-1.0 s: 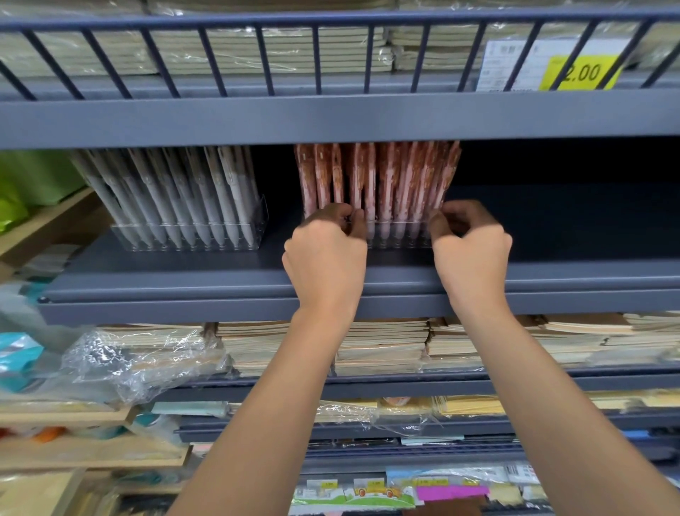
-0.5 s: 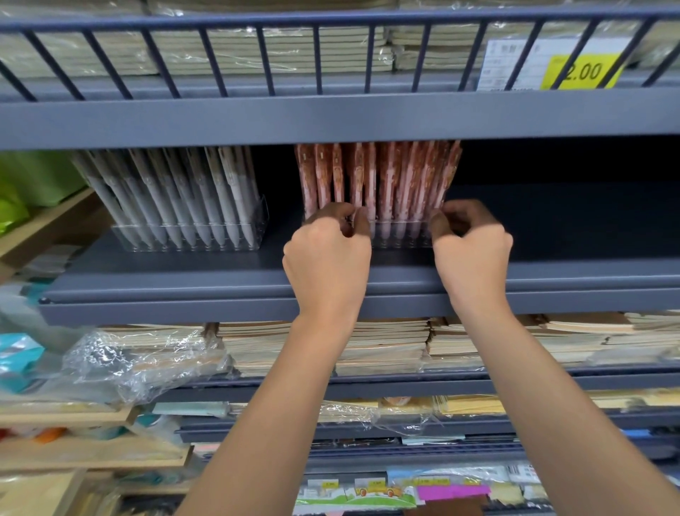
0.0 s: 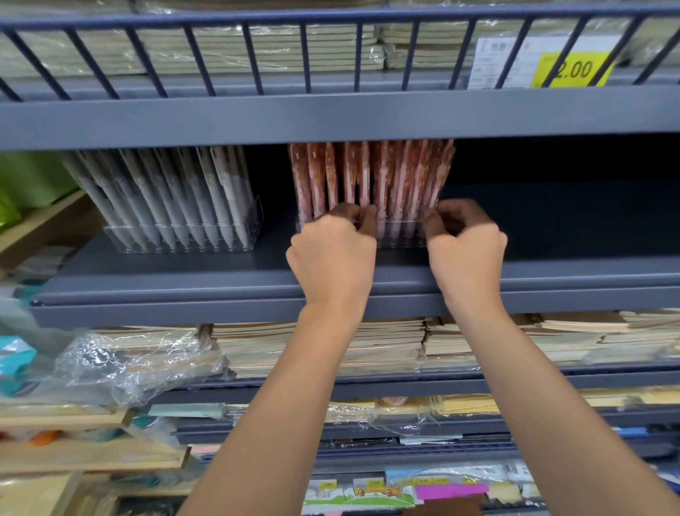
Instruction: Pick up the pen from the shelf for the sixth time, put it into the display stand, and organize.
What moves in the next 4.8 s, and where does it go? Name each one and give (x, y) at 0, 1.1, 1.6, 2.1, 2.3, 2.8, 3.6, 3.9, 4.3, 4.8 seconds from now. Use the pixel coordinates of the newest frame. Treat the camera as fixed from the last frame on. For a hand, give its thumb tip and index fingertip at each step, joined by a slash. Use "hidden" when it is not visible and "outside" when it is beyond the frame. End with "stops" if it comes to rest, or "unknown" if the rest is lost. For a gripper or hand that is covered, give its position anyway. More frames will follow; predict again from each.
left hand: (372, 199)/(364, 210) (365, 211)/(365, 229) (368, 206)/(365, 207) (372, 203)/(357, 200) (367, 205)/(359, 197) (373, 201)/(363, 206) (384, 202)/(380, 203) (382, 207)/(380, 207) (405, 206)/(395, 213) (405, 204)/(392, 211)

